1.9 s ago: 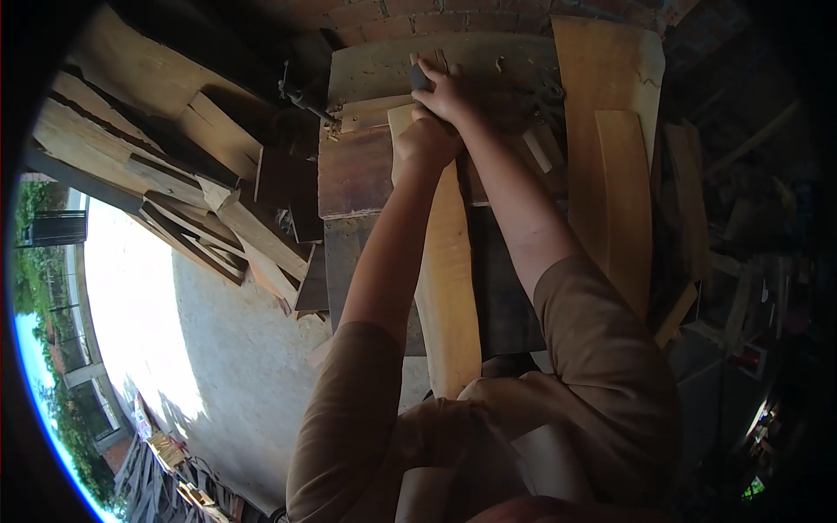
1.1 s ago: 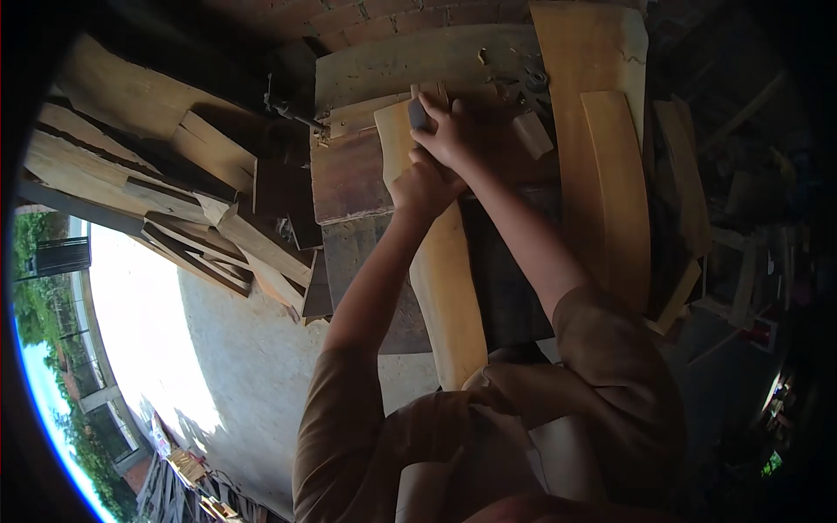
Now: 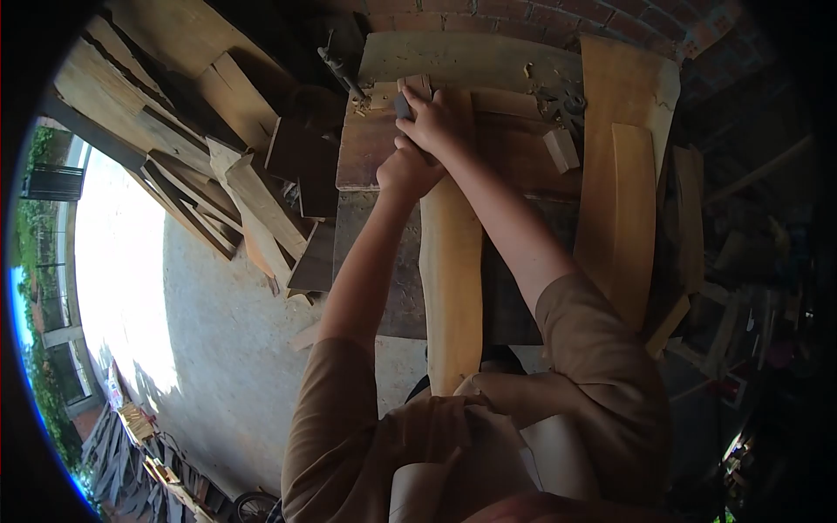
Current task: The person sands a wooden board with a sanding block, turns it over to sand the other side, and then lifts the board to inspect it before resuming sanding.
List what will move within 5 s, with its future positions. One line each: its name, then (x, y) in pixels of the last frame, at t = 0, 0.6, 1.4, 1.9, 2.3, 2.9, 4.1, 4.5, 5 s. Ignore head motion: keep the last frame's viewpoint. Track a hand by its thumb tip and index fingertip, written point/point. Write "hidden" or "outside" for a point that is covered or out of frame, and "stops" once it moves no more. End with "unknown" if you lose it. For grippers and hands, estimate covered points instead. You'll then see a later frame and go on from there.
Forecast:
wooden sanding block with dark sandpaper: (413, 110) (452, 304) (460, 306) (464, 84) (467, 322) (470, 103) (453, 301) (438, 126) (459, 324)
left hand: (451, 161)/(404, 153) (469, 371)/(431, 345) (478, 365)/(436, 341) (495, 135)/(449, 121) (482, 381)/(439, 352) (488, 155)/(442, 136) (477, 361)/(436, 342) (474, 183)/(428, 176) (474, 383)/(432, 353)
right hand: (400, 125)/(406, 87) (437, 325)/(447, 286) (443, 319)/(458, 281) (450, 93)/(462, 61) (450, 340)/(467, 302) (448, 115)/(466, 79) (439, 323)/(448, 284) (427, 145)/(434, 106) (442, 346)/(455, 307)

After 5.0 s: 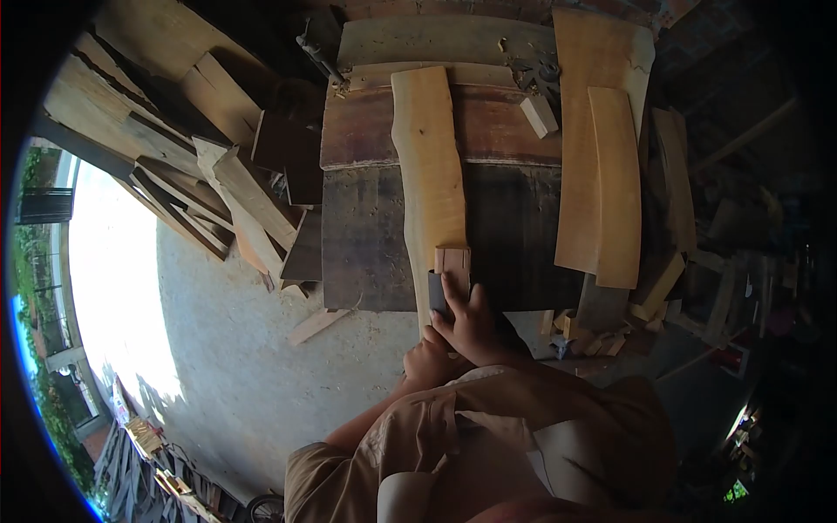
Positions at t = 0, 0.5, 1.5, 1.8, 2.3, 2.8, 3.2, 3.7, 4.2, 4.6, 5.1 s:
wooden sanding block with dark sandpaper: (450, 292) (441, 71) (382, 94) (418, 200) (407, 136) (433, 251) (437, 188) (440, 166) (446, 151) (440, 121) (446, 245)
left hand: (471, 353)/(426, 326) (463, 119)/(426, 112) (423, 139)/(380, 143) (456, 258)/(410, 256) (447, 192)/(401, 192) (467, 312)/(424, 306) (469, 253)/(426, 246) (473, 231)/(428, 223) (477, 213)/(434, 207) (473, 177)/(424, 174) (479, 309)/(434, 299)
right hand: (434, 314)/(443, 272) (427, 82)/(442, 54) (373, 109)/(376, 79) (408, 220)/(409, 178) (396, 156)/(399, 119) (420, 276)/(425, 233) (424, 208)/(429, 168) (428, 187)/(435, 147) (434, 172)/(442, 132) (425, 137)/(436, 101) (436, 270)/(440, 229)

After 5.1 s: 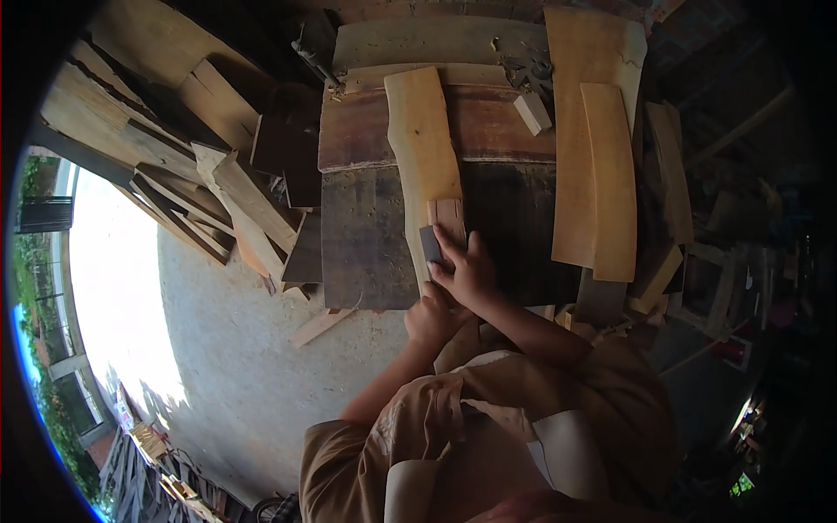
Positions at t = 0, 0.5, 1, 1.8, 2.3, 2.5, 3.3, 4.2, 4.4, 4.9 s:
wooden sanding block with dark sandpaper: (443, 243) (407, 127) (427, 219) (447, 294) (424, 99) (440, 208) (436, 93) (432, 91) (429, 113) (437, 245)
left hand: (477, 305)/(433, 296) (436, 170)/(391, 170) (459, 274)/(407, 250) (475, 349)/(426, 318) (455, 151)/(412, 146) (473, 272)/(427, 254) (470, 137)/(428, 135) (465, 142)/(423, 128) (466, 161)/(420, 157) (470, 304)/(423, 283)
right hand: (434, 268)/(437, 227) (388, 149)/(402, 108) (414, 248)/(420, 199) (433, 322)/(440, 276) (410, 122)/(420, 77) (428, 235)/(436, 183) (422, 115)/(433, 70) (417, 110)/(429, 69) (415, 137)/(423, 90) (422, 271)/(427, 223)

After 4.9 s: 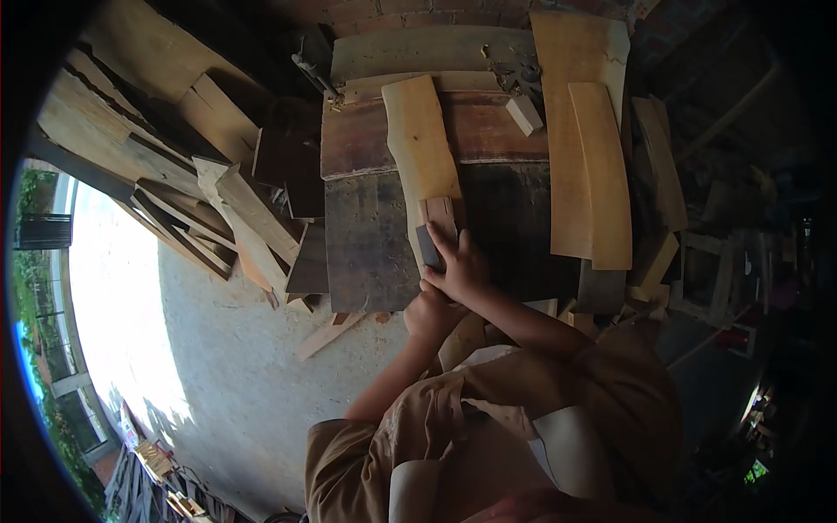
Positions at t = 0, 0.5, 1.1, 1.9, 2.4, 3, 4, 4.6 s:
wooden sanding block with dark sandpaper: (439, 245) (398, 139) (413, 177) (449, 250) (432, 104) (454, 223) (438, 192) (443, 266)
left hand: (475, 300)/(428, 283) (437, 184)/(390, 183) (447, 229)/(398, 207) (484, 309)/(439, 289) (464, 152)/(425, 146) (484, 286)/(437, 260) (478, 249)/(431, 237) (475, 325)/(428, 302)
right hand: (427, 270)/(430, 223) (388, 164)/(391, 116) (403, 200)/(406, 154) (441, 275)/(443, 227) (421, 126)/(429, 83) (441, 247)/(451, 199) (430, 219)/(432, 173) (431, 292)/(434, 246)

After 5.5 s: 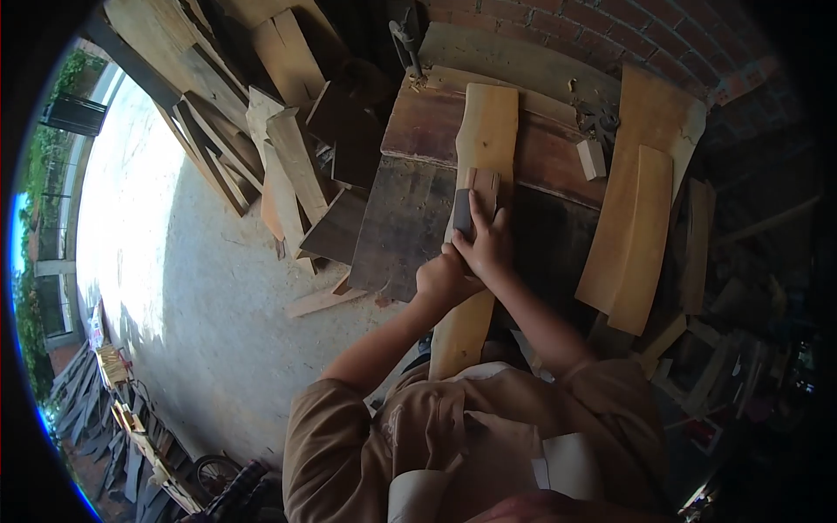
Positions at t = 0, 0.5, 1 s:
wooden sanding block with dark sandpaper: (475, 212) (478, 164) (477, 215)
left hand: (490, 282)/(448, 258) (495, 234)/(453, 203) (495, 282)/(454, 248)
right hand: (455, 235)/(474, 191) (461, 183)/(476, 142) (459, 236)/(476, 193)

